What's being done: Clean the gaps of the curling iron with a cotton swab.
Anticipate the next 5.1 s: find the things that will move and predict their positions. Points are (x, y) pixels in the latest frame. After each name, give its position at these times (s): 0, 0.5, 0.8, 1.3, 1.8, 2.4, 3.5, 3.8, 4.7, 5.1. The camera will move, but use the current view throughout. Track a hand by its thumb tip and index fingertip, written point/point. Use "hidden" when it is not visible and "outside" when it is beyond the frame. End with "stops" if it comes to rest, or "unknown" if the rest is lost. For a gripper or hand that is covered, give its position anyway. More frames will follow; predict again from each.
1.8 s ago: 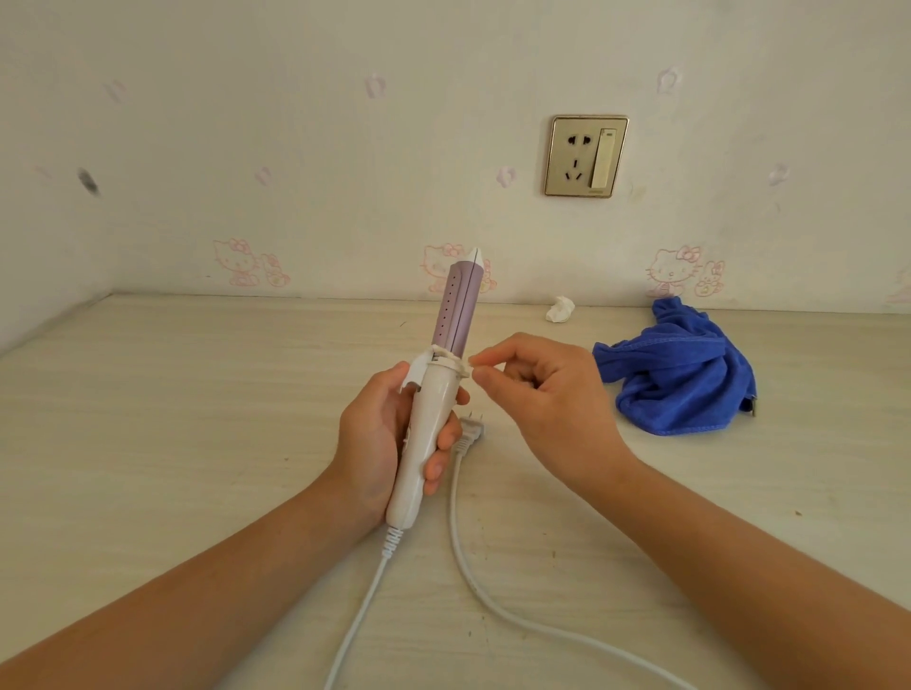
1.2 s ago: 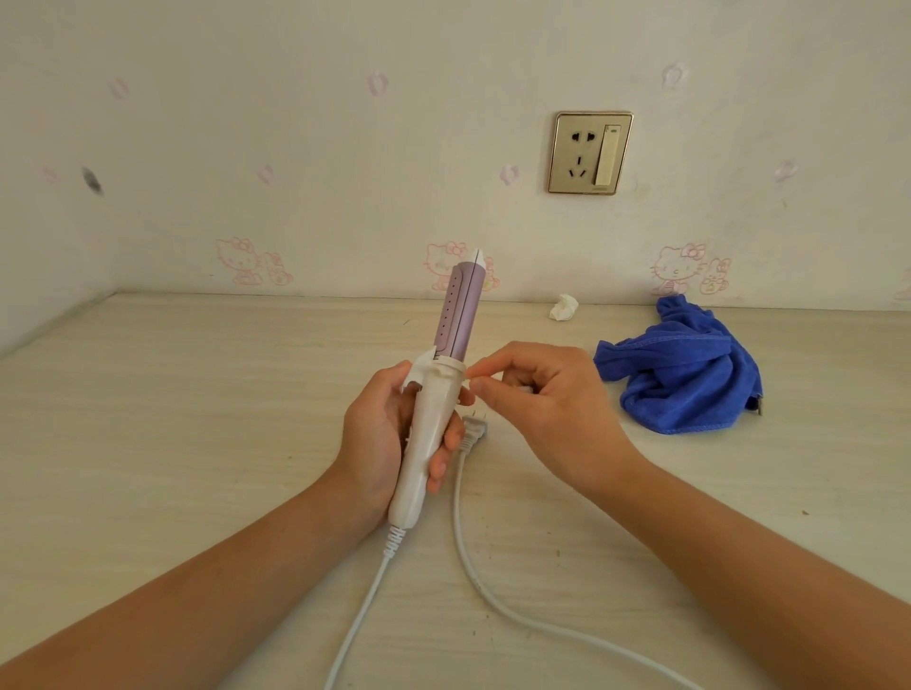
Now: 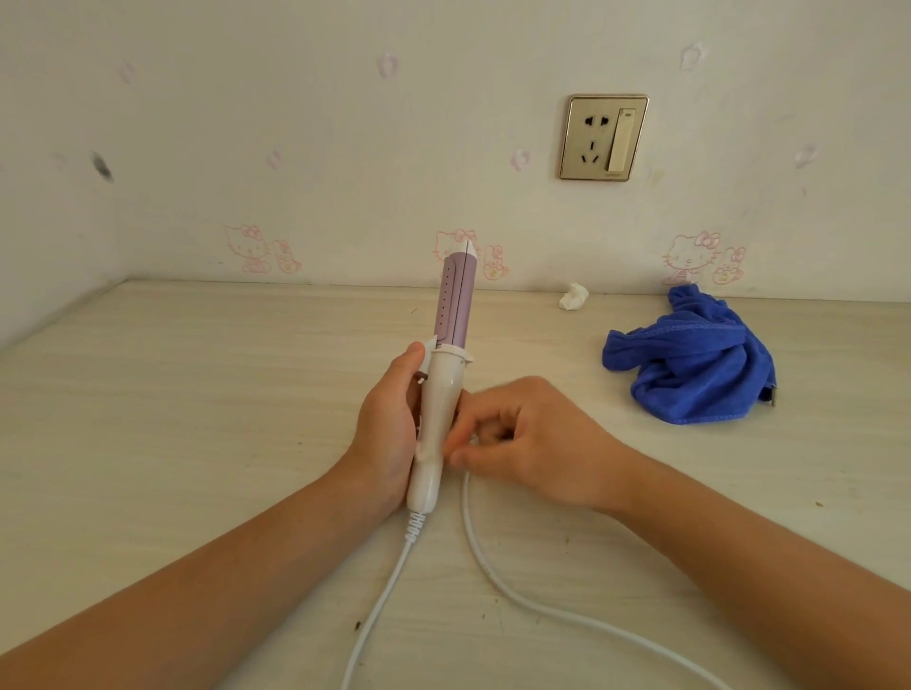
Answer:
cotton swab: (434, 455) (441, 404) (451, 384) (442, 406) (459, 389) (442, 417) (441, 470) (434, 450) (441, 410) (437, 440)
left hand: (426, 343)/(466, 393) (420, 344)/(471, 374) (425, 361)/(463, 366) (437, 361)/(474, 385) (434, 365)/(474, 370) (429, 365)/(472, 365) (416, 363)/(455, 359) (433, 361)/(466, 367) (446, 348)/(458, 376) (444, 349)/(462, 384)
right hand: (457, 451)/(456, 453) (469, 409)/(465, 414) (478, 392)/(473, 399) (473, 405)/(467, 412) (481, 393)/(481, 399) (469, 415)/(468, 420) (468, 461)/(464, 462) (460, 447)/(458, 450) (464, 413)/(460, 419) (461, 434)/(459, 436)

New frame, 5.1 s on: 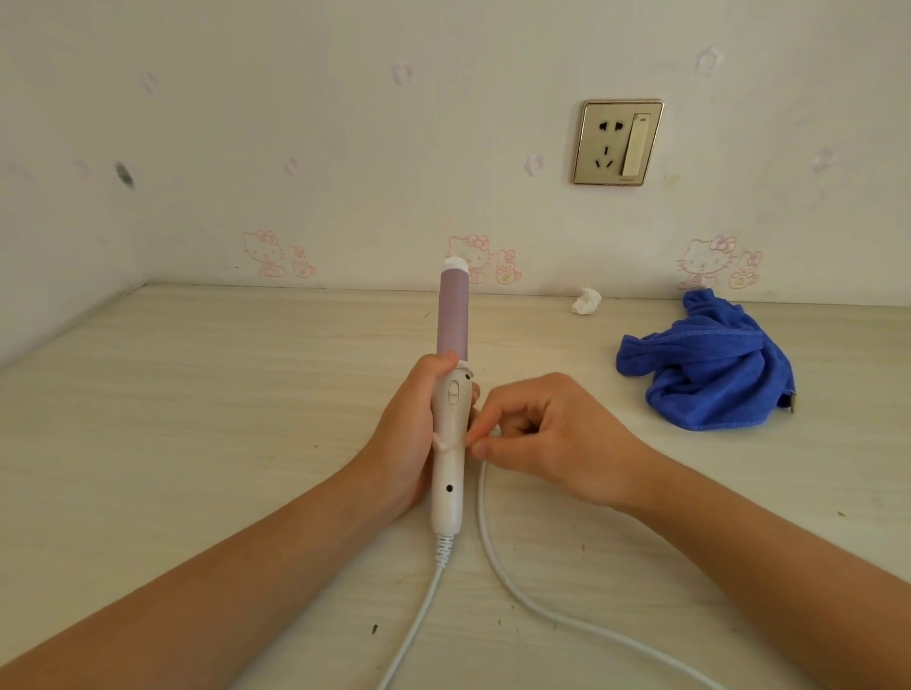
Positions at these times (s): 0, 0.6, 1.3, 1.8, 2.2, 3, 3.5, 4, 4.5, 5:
white and purple curling iron: (453, 397) (455, 399) (446, 396) (444, 393) (452, 395) (468, 409) (464, 411) (459, 408) stops
cotton swab: (453, 445) (459, 406) (449, 460) (453, 511) (456, 441) (474, 395) (464, 407) (462, 412) (459, 427) (458, 447)
left hand: (459, 355)/(477, 389) (464, 359)/(484, 388) (451, 359)/(474, 385) (449, 357)/(465, 381) (455, 362)/(478, 381) (456, 362)/(499, 374) (455, 358)/(501, 389) (471, 359)/(490, 374) stops
right hand: (477, 439)/(475, 442) (486, 415)/(483, 418) (475, 460)/(476, 465) (480, 495)/(476, 497) (482, 445)/(483, 449) (502, 395)/(498, 400) (494, 409)/(494, 417) (492, 416)/(489, 423) (486, 425)/(488, 430) (485, 439)/(485, 442)

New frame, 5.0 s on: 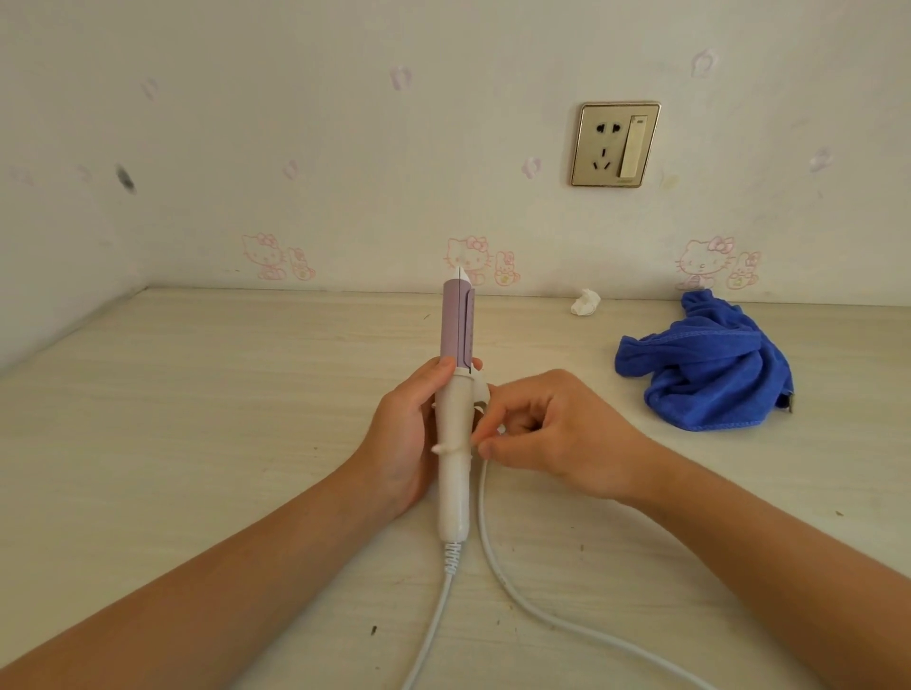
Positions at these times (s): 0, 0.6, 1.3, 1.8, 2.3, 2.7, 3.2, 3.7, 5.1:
cotton swab: (457, 448) (450, 459) (454, 515) (453, 445) (473, 393) (477, 408) (485, 399) (457, 424) (452, 503)
left hand: (457, 362)/(484, 370) (453, 360)/(485, 368) (447, 357)/(484, 364) (446, 361)/(487, 354) (454, 367)/(496, 366) (452, 367)/(491, 369) (447, 365)/(485, 367) (453, 370)/(485, 367) (447, 358)/(475, 354)
right hand: (484, 440)/(484, 443) (480, 455)/(482, 458) (479, 494)/(481, 497) (482, 437)/(481, 441) (502, 394)/(499, 403) (505, 400)/(504, 408) (507, 397)/(509, 405) (482, 425)/(481, 432) (479, 483)/(477, 486)

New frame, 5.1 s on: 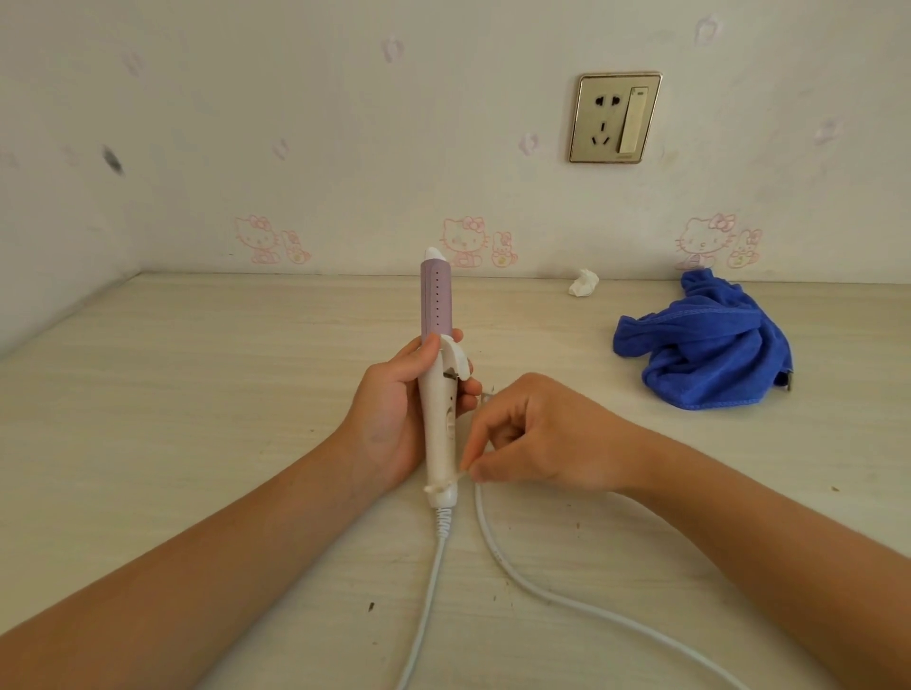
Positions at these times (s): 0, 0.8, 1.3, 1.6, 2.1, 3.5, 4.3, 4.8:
white and purple curling iron: (438, 378) (442, 384) (452, 383) (453, 385) (452, 389) (451, 374) (471, 386) (477, 389)
cotton swab: (448, 482) (457, 422) (450, 416) (462, 395) hidden (452, 409) (496, 341) (532, 304)
left hand: (442, 338)/(471, 335) (438, 328)/(480, 336) (468, 328)/(482, 345) (473, 354)/(492, 332) (496, 380)/(479, 359) (457, 347)/(475, 348) (485, 377)/(502, 375) (489, 379)/(511, 379)
right hand: (475, 463)/(473, 465) (478, 422)/(472, 423) (477, 410)/(475, 415) (485, 393)/(484, 398) (482, 392)/(484, 400) (479, 404)/(477, 407) (517, 346)/(514, 350) (557, 310)/(553, 316)

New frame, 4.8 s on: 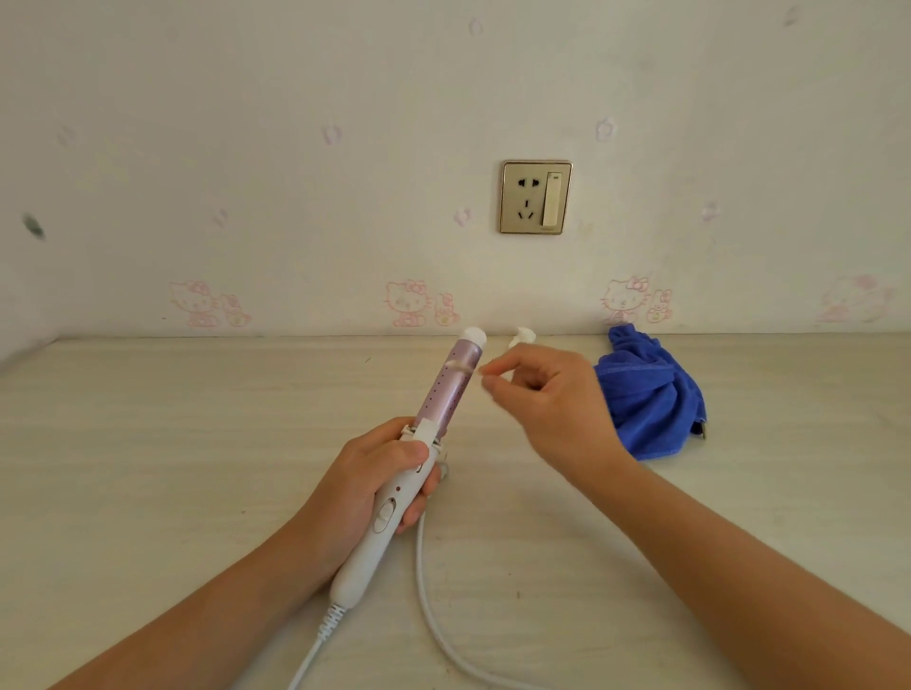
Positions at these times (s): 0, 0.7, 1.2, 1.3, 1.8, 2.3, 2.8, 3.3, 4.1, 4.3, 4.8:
cotton swab: (467, 370) (482, 358) (424, 417) (454, 381) (434, 411) (454, 374) (427, 412) (457, 374) (444, 393) (449, 381) (468, 366)
left hand: (424, 450)/(449, 445) (437, 455)/(453, 443) (421, 431)/(430, 459) (433, 440)/(439, 459) (443, 461)/(446, 434) (437, 464)/(442, 425) (434, 464)/(443, 421) (399, 408)/(448, 430) (392, 407)/(447, 446) (403, 409)/(454, 445) (411, 417)/(448, 442)
right hand: (491, 375)/(487, 381) (501, 368)/(497, 373) (450, 419)/(445, 426) (480, 385)/(476, 389) (459, 409)/(455, 414) (479, 382)/(474, 387) (451, 415)/(446, 423) (480, 379)/(476, 386) (469, 395)/(465, 401) (471, 387)/(465, 389) (485, 374)/(481, 379)

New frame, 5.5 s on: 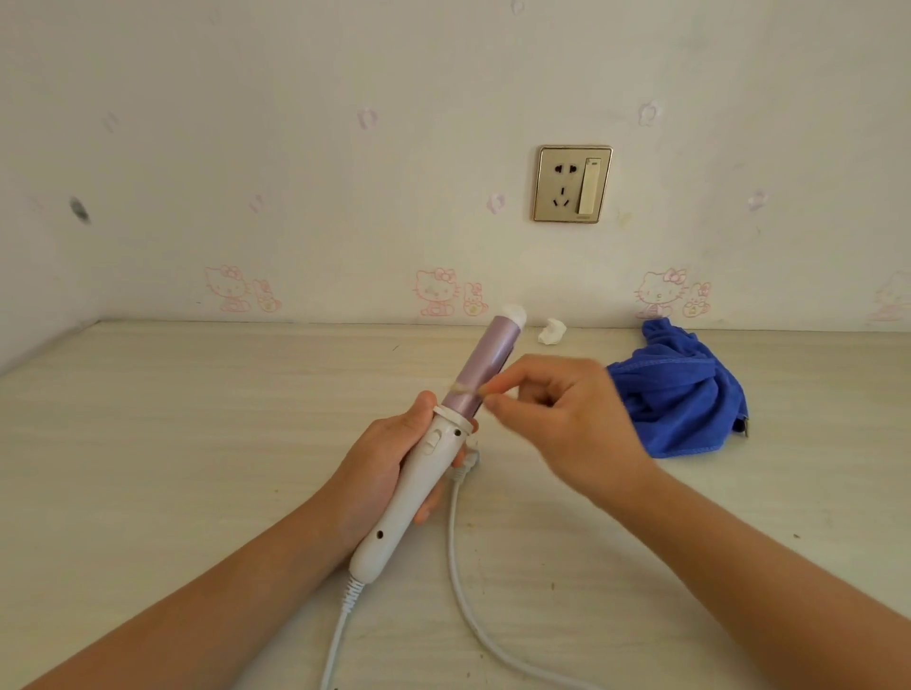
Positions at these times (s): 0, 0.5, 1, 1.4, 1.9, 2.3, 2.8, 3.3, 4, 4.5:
white and purple curling iron: (441, 440) (449, 443) (432, 423) (434, 420) (441, 423) (446, 419) (435, 398) (439, 399) (465, 422) (463, 404)
cotton swab: (470, 390) (502, 350) (469, 376) (478, 363) (493, 352) (469, 377) (493, 365) (507, 348) (543, 331) (516, 352)
left hand: (431, 387)/(481, 433) (480, 438)/(480, 428) (457, 399)/(463, 392) (470, 411)/(450, 391) (475, 427)/(446, 399) (437, 379)/(475, 407) (444, 377)/(469, 374) (463, 409)/(451, 424) (470, 427)/(488, 445) (479, 402)/(481, 428)
right hand: (491, 396)/(484, 400) (522, 359)/(517, 362) (494, 384)/(490, 390) (502, 373)/(498, 376) (515, 365)/(513, 368) (492, 385)/(485, 389) (511, 376)/(509, 381) (523, 358)/(522, 365) (539, 336)/(551, 347) (525, 358)/(525, 365)

